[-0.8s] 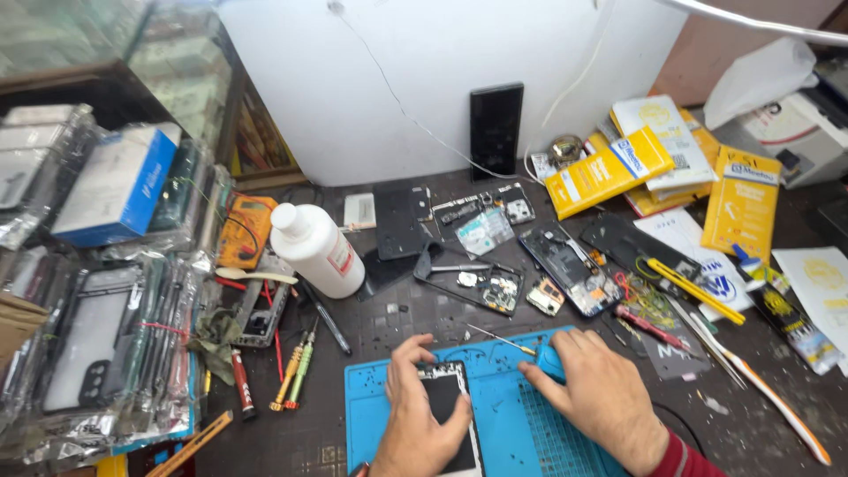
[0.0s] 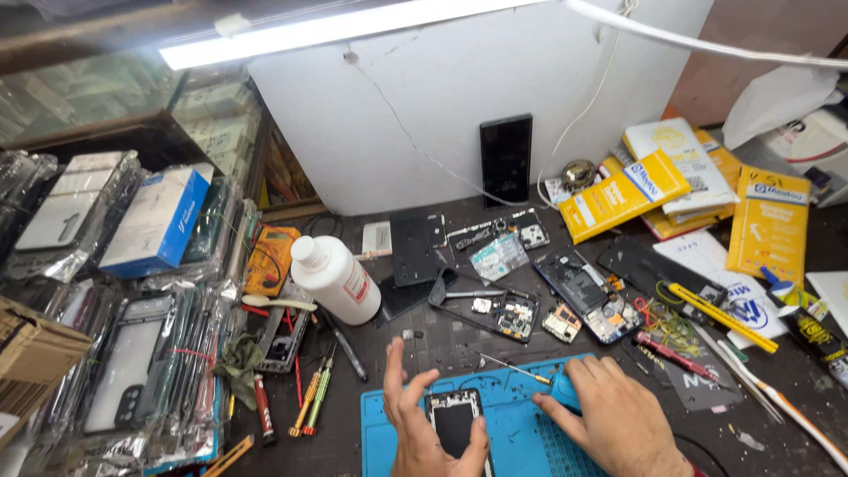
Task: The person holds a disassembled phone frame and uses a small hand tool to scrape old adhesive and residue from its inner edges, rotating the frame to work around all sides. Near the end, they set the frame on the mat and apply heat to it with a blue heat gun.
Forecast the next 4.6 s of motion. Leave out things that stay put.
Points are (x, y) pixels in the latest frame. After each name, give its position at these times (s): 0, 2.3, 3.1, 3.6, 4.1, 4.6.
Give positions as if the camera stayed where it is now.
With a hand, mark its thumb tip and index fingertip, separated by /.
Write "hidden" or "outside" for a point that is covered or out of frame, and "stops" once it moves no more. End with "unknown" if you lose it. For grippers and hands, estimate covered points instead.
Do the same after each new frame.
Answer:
blue corded rotary glue remover tool: (568, 390) (589, 471) (589, 471) (589, 471) (574, 465) (602, 474)
left hand: (477, 421)/(430, 373) (542, 476)/(538, 433) outside/(540, 434) (544, 475)/(541, 432) (532, 468)/(524, 414) outside/(436, 395)
right hand: (542, 402)/(572, 376) outside (844, 377)/outside (771, 413)/(786, 384) outside/(560, 430) (572, 476)/(581, 441)

